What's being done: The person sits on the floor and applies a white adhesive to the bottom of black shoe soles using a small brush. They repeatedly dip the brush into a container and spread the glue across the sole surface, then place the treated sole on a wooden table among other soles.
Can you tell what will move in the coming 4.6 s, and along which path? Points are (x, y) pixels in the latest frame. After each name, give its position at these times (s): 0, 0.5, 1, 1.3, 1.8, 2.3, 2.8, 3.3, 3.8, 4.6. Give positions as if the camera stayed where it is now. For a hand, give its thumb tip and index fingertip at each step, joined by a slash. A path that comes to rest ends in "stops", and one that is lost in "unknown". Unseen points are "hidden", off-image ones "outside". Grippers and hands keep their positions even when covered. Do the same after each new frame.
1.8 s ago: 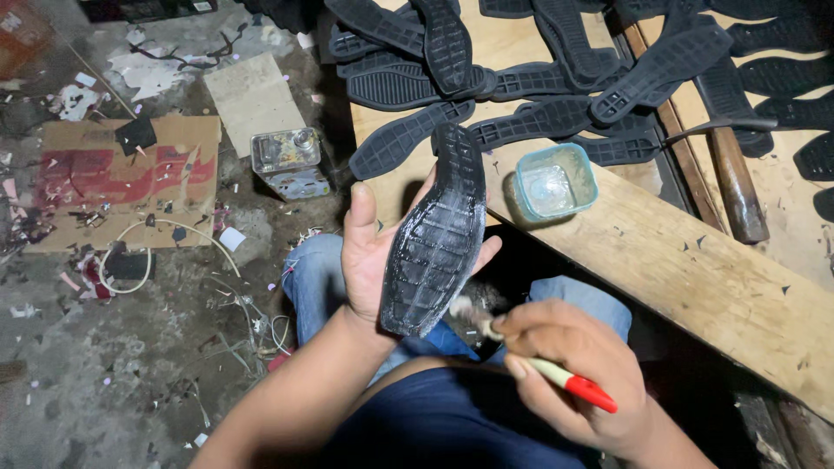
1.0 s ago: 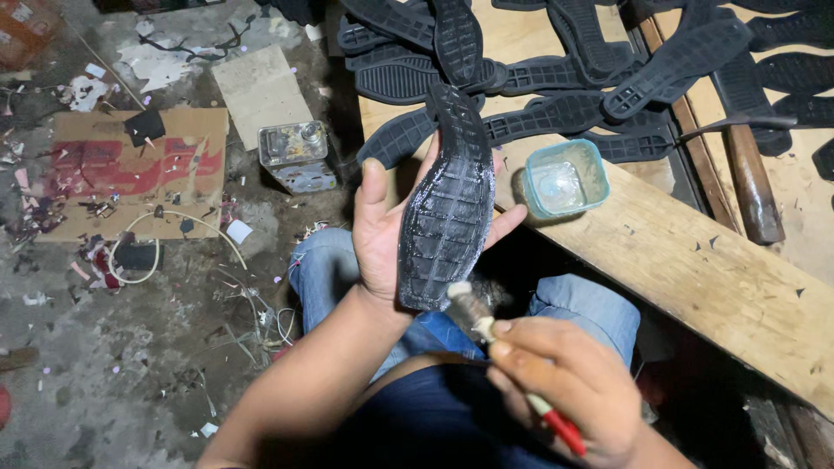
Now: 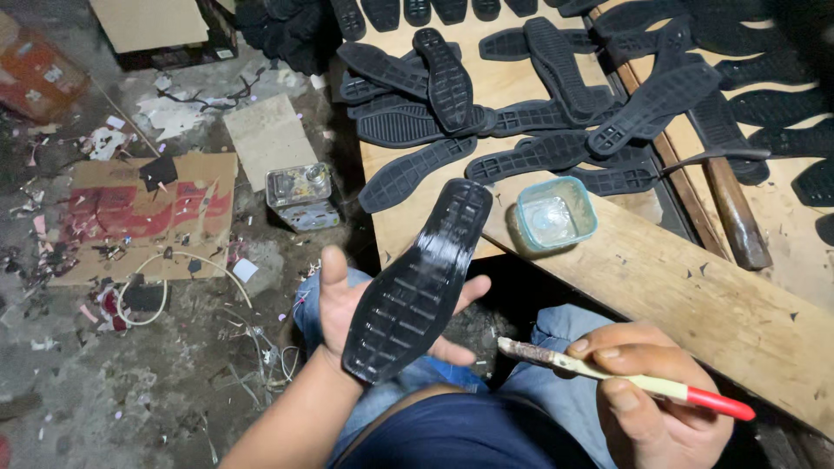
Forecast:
black rubber shoe sole: (420, 283) (451, 333) (413, 310) (401, 308) (413, 312) (559, 323) (606, 322) (544, 332) (459, 280) (333, 310)
small brush with red-tipped handle: (623, 378) (606, 374) (688, 263) (631, 264) (615, 258) (646, 251) stops
teal plastic glue container: (555, 215) (555, 215) (555, 215) (555, 215) (555, 215) (555, 215) (555, 215) (555, 215) (555, 215) (422, 232)
left hand: (323, 248)/(446, 233) (336, 348)/(461, 298) (323, 306)/(434, 259) (327, 281)/(417, 256) (362, 267)/(432, 266) (484, 274)/(542, 304) (485, 293)/(535, 322) (483, 306)/(526, 315) (392, 262)/(468, 237) (252, 303)/(324, 264)
right hand: (619, 387)/(611, 367) (606, 383)/(598, 359) (694, 254)/(681, 248) (634, 249)/(664, 244) (641, 255)/(650, 252) (709, 324)/(606, 267) (746, 338)/(660, 265) (641, 319)/(577, 268) (533, 256)/(614, 206) (420, 277)/(467, 202)

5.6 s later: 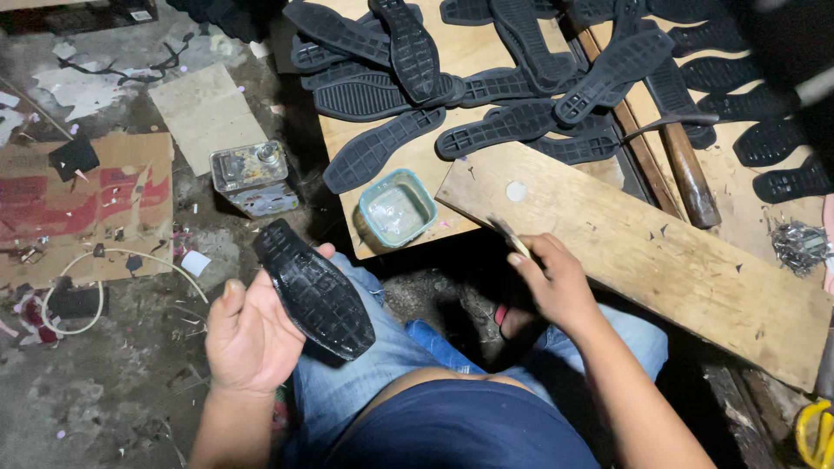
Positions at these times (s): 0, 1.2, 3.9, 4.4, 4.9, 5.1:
black rubber shoe sole: (313, 290) (325, 256) hidden hidden hidden (537, 323)
small brush with red-tipped handle: (521, 248) (402, 190) stops
long wooden plank: (632, 254) (624, 251) outside outside outside outside
left hand: (227, 282)/(304, 244) (245, 222)/(328, 202) unknown
right hand: (516, 259)/(517, 245) (614, 271)/(599, 263) outside outside outside outside

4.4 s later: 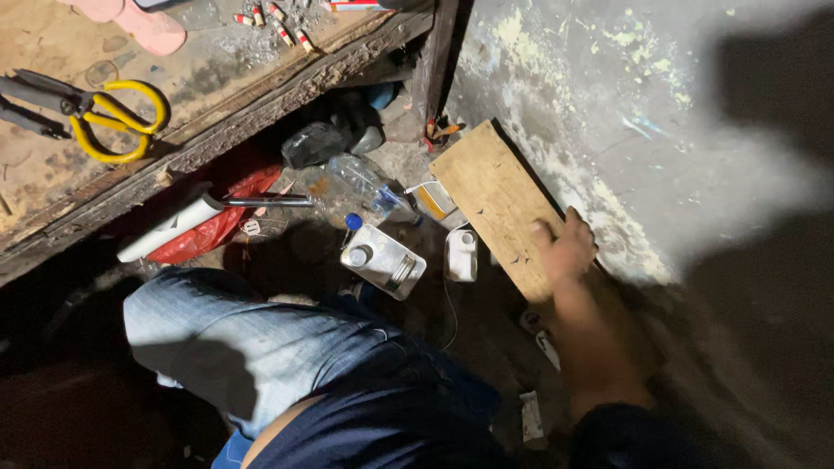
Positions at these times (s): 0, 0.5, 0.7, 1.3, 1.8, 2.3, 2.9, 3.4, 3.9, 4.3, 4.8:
black rubber shoe sole: hidden hidden outside (237, 343) (440, 156) (454, 157) (448, 156) (448, 156) (448, 156) hidden hidden
long wooden plank: (528, 241) (525, 240) (520, 231) (491, 228) (491, 228) (491, 228) (491, 228) (491, 228) (491, 228) (491, 228) hidden
red and silver glue can: (383, 262) (383, 262) (383, 262) (383, 262) (383, 262) (383, 262) (383, 262) (383, 262) (376, 240) (268, 266) (50, 421)
small metal screw cap: (358, 255) (358, 255) (358, 255) (358, 255) (358, 255) (358, 255) (358, 255) (358, 255) (358, 255) (236, 220) (136, 339)
right hand: (525, 218)/(566, 194) (482, 266)/(518, 192) (482, 260)/(511, 187) (267, 230)/(204, 290) (458, 104)/(437, 112) (478, 125)/(465, 133) (287, 178)/(291, 164) (399, 282)/(408, 258) (390, 252)/(403, 234) (319, 245)/(325, 215) (258, 272)/(225, 261)

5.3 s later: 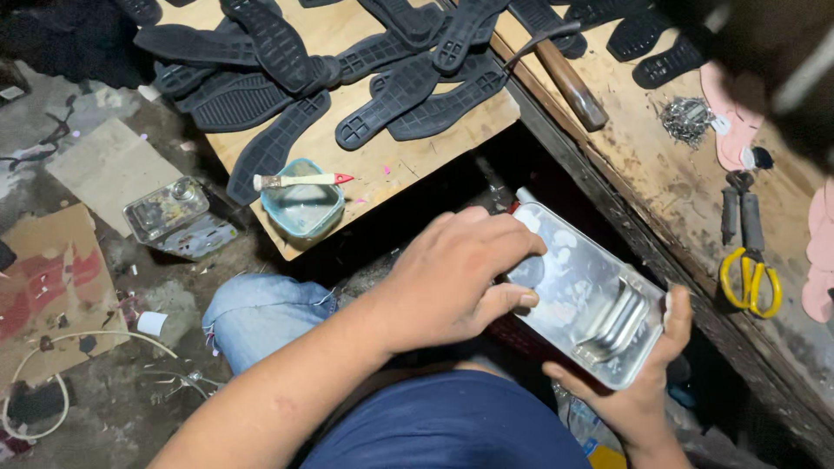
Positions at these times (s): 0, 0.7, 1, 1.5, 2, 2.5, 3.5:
red and silver glue can: (573, 300) (547, 289) (526, 248) (447, 181) (403, 156) (379, 150) (375, 157)
small metal screw cap: (525, 270) (373, 282) (333, 285) (330, 297) (341, 297) (343, 291) (349, 285)
left hand: (526, 303)/(534, 254) (412, 218)/(420, 211) (315, 258)/(341, 259) (305, 281)/(326, 279) (314, 280)/(348, 279) (322, 285)/(349, 270) (328, 280)/(348, 261)
right hand: (547, 371)/(680, 291) (525, 347)/(631, 285) (534, 316)/(634, 223) (510, 244)/(519, 100) (487, 206)/(422, 56) (460, 196)/(374, 46) (450, 199)/(369, 63)

